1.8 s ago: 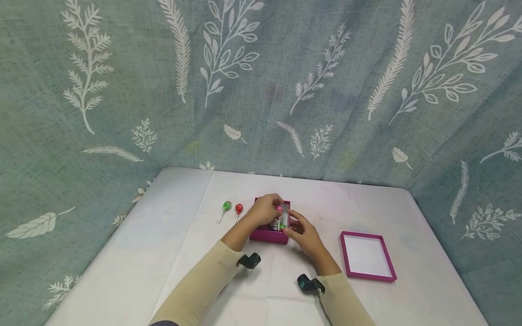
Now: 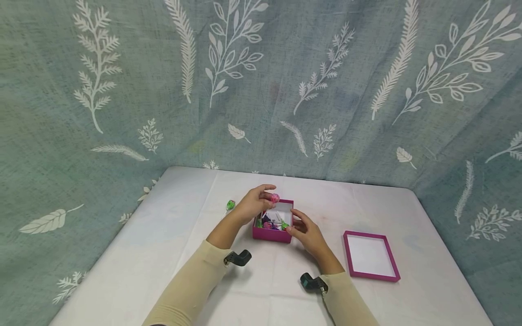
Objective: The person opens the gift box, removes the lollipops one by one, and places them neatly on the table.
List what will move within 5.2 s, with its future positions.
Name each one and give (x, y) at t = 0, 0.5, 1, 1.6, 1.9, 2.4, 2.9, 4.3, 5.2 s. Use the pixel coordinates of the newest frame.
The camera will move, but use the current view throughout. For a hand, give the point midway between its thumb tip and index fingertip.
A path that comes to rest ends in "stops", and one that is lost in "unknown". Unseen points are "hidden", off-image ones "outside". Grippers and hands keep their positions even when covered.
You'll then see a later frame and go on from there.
pink lollipop: (274, 199) (263, 198) (246, 197) (227, 194) (221, 196) (217, 200) (217, 201) hidden (218, 201)
left hand: (265, 195) (257, 197) (240, 196) (220, 194) (215, 196) (210, 199) (209, 199) (235, 195) (258, 207)

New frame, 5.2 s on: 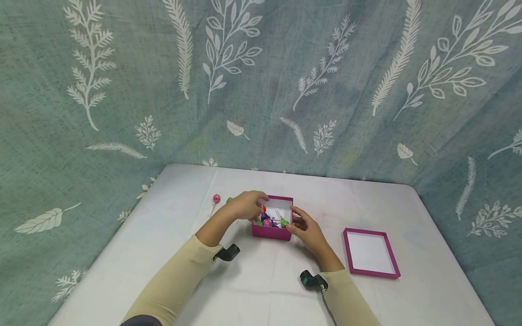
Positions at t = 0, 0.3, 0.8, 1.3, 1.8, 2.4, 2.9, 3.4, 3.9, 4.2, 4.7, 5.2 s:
pink lollipop: (267, 223) hidden hidden hidden hidden hidden hidden hidden hidden hidden hidden (279, 210)
left hand: (257, 205) (264, 210) (267, 210) (271, 216) (276, 219) (272, 207) (271, 207) (271, 212) (270, 207) (269, 213) (272, 215) (271, 208)

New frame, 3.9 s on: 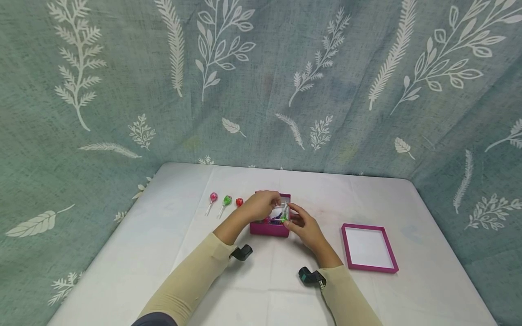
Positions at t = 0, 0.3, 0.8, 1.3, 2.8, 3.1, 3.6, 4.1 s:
pink lollipop: hidden hidden hidden (276, 207) (255, 193) (240, 192) (219, 193) (209, 193)
left hand: (267, 205) (266, 211) (269, 213) (268, 206) (250, 194) (236, 193) (215, 192) (204, 191)

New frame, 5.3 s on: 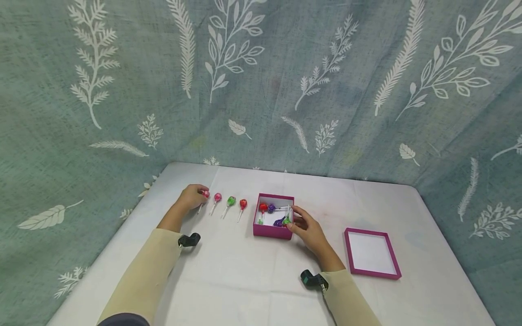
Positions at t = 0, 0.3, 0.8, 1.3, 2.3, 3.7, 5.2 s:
left hand: (198, 194) (199, 194) (199, 194) (202, 189) (242, 200) (272, 219) (268, 224)

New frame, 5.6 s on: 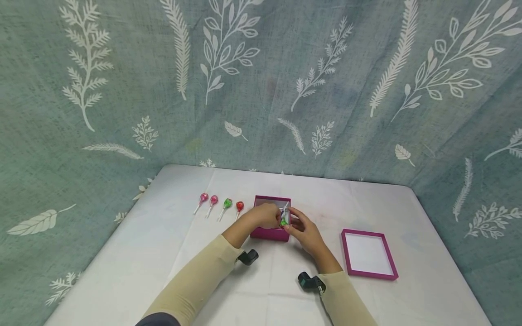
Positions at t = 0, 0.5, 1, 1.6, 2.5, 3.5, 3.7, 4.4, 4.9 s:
red lollipop: hidden hidden (272, 206) (270, 205) (257, 204) (220, 195) (213, 191) (194, 193) (191, 193)
left hand: (268, 225) (270, 222) (267, 206) (266, 206) (252, 205) (214, 194) (206, 191) (189, 192) (184, 193)

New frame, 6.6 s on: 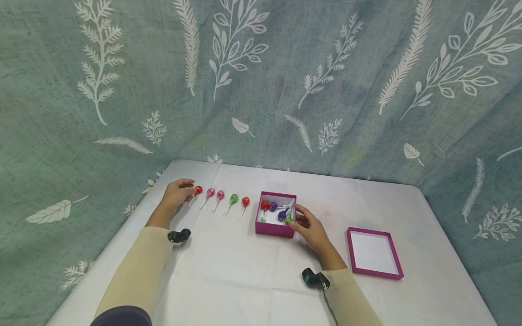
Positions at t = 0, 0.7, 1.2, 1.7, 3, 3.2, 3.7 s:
left hand: (186, 185) (217, 190) (241, 194) (262, 206) (284, 215) (282, 218) (272, 216)

